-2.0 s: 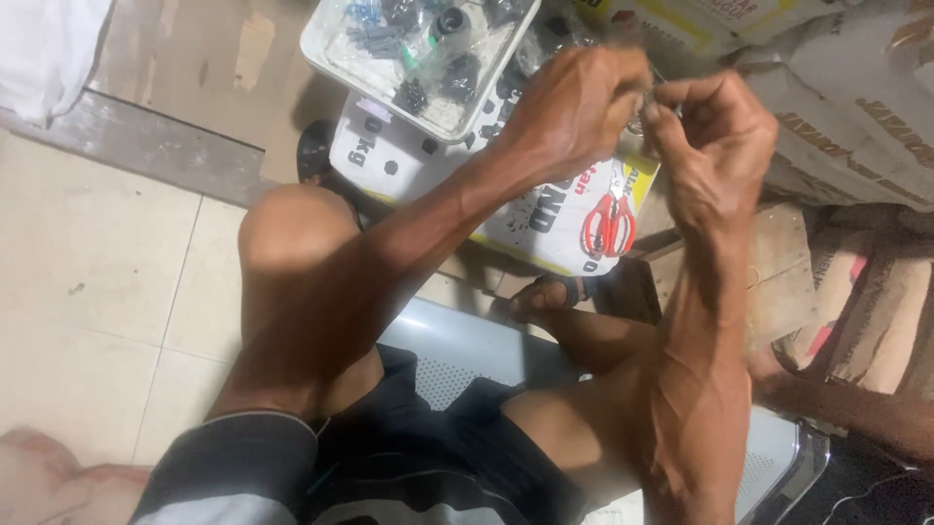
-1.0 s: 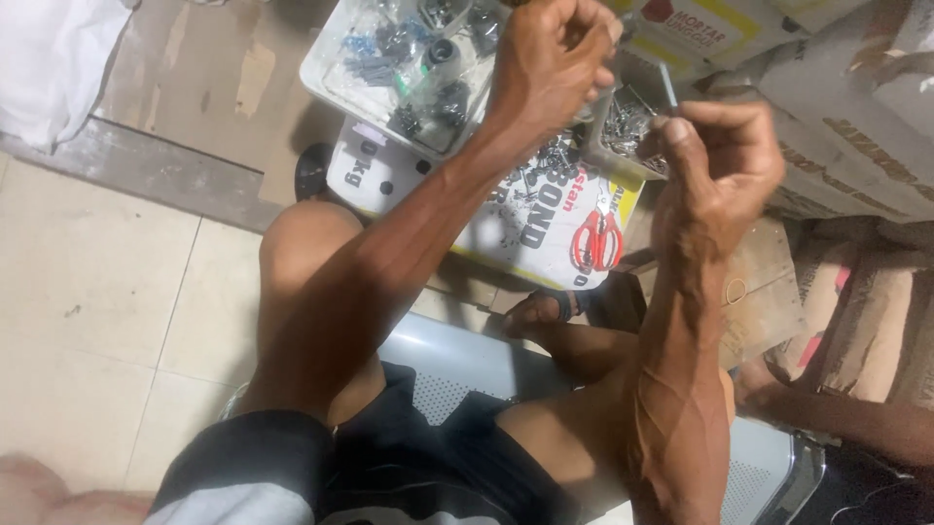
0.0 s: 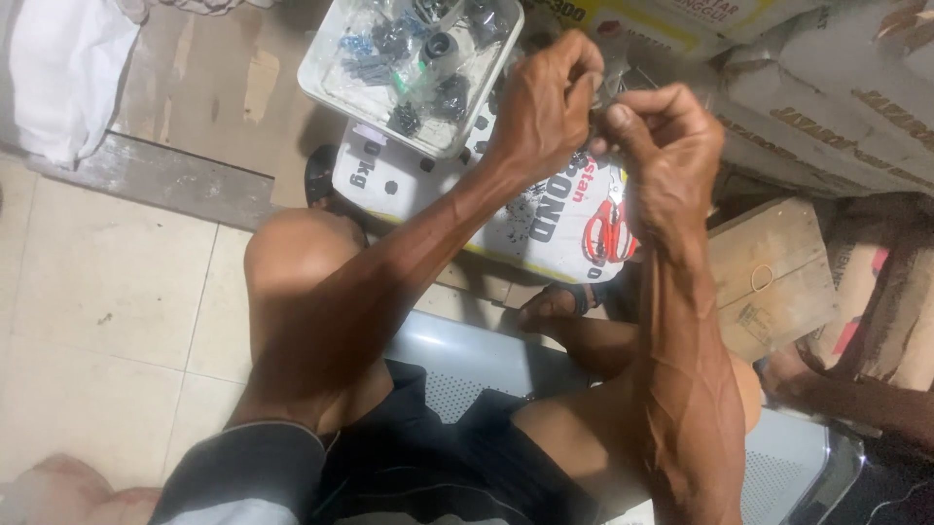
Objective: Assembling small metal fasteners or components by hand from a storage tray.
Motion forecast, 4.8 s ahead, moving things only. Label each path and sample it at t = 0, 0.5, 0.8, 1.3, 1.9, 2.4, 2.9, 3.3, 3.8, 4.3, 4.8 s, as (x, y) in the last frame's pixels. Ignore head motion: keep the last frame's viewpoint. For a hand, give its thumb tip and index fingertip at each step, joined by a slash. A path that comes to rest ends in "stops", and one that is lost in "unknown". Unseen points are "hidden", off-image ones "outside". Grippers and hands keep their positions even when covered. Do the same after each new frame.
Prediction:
thin silver metal pin: (600, 108) hidden hidden hidden (612, 94) (609, 97) (618, 92) (610, 132) hidden hidden hidden
left hand: (586, 71)/(597, 83) (557, 113)/(560, 116) (542, 135)/(544, 134) (544, 146)/(550, 152) (588, 80)/(577, 124) (593, 88)/(590, 102) (603, 94)/(604, 105) (591, 119)/(592, 121) (504, 160)/(500, 158) (559, 97)/(567, 104) (542, 108)/(555, 107)
right hand: (612, 104)/(626, 106) (566, 125)/(576, 131) (576, 159)/(574, 157) (524, 173)/(525, 164) (628, 97)/(638, 80) (614, 105)/(625, 99) (618, 96)/(623, 105) (604, 155)/(617, 150) (565, 199)/(562, 198) (538, 164)/(545, 156) (554, 149)/(560, 141)

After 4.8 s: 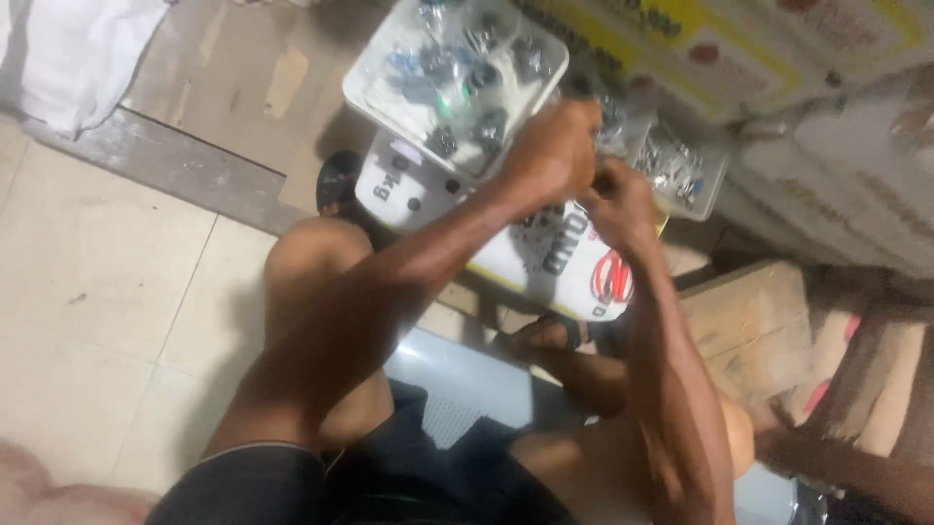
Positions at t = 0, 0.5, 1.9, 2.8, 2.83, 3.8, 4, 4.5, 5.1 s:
thin silver metal pin: hidden (689, 138) (643, 158) (628, 181) (625, 182) hidden hidden (660, 155) (677, 144)
small dark metal cap: hidden hidden hidden hidden hidden hidden hidden (679, 163) (707, 137)
left hand: (583, 142)/(595, 143) (650, 142)/(654, 160) (617, 161)/(625, 160) (611, 176)/(609, 182) (607, 178)/(607, 180) (608, 140)/(617, 143) (613, 139)/(620, 141) (630, 165)/(636, 175) (656, 152)/(667, 162)
right hand: (581, 180)/(587, 174) (720, 123)/(718, 114) (667, 154)/(664, 157) (640, 190)/(638, 197) (639, 193)/(636, 200) (562, 198)/(570, 189) (574, 193)/(578, 188) (693, 161)/(689, 146) (694, 137)/(693, 136)

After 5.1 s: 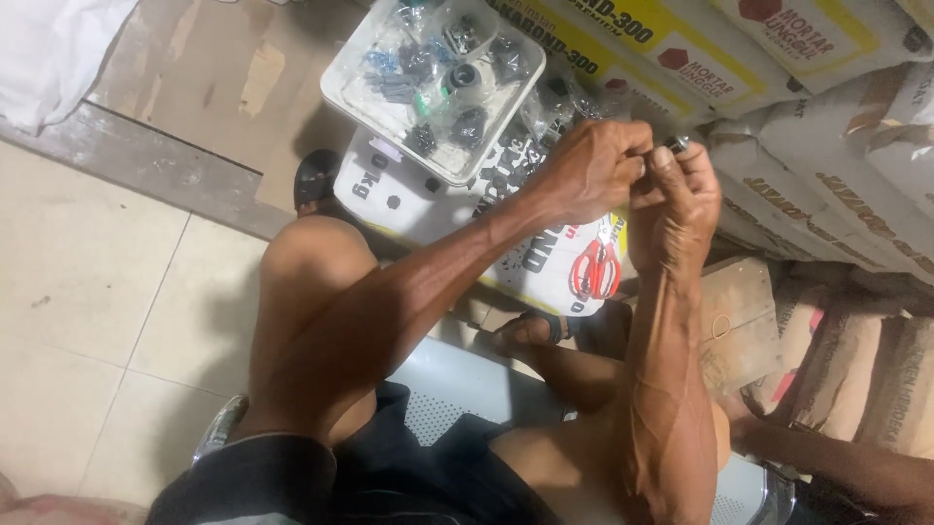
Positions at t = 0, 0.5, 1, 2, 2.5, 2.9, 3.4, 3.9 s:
thin silver metal pin: (651, 152) (684, 147) (634, 157) (634, 154) (627, 142) (623, 133) (617, 124) hidden
small dark metal cap: (679, 144) (702, 138) (657, 144) (636, 138) hidden hidden hidden hidden
left hand: (632, 159)/(642, 169) (656, 160)/(654, 173) (624, 169)/(625, 181) (622, 146)/(618, 133) (601, 120)/(617, 104) (599, 99)/(608, 84) (599, 127)/(606, 121) (589, 130)/(600, 128)
right hand: (667, 145)/(665, 144) (715, 144)/(695, 144) (649, 158)/(653, 165) (647, 153)/(640, 154) (616, 170)/(621, 165) (551, 185)/(553, 184) (571, 218)/(566, 215) (567, 212)/(568, 220)

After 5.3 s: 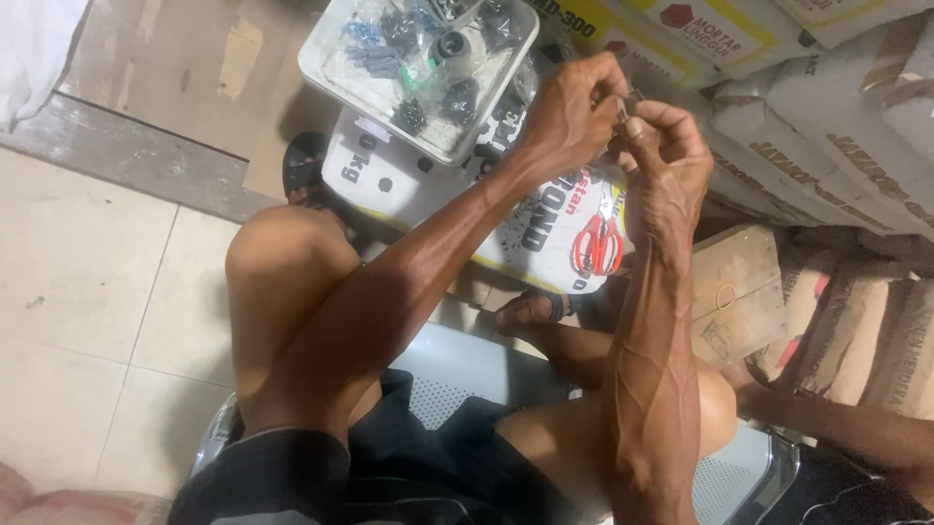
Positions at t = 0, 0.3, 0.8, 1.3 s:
left hand: (612, 97)/(620, 105) (609, 116)/(607, 123) (616, 89)/(613, 101) (615, 96)/(615, 106)
right hand: (628, 119)/(634, 111) (601, 133)/(600, 131) (567, 189)/(559, 194) (568, 169)/(566, 171)

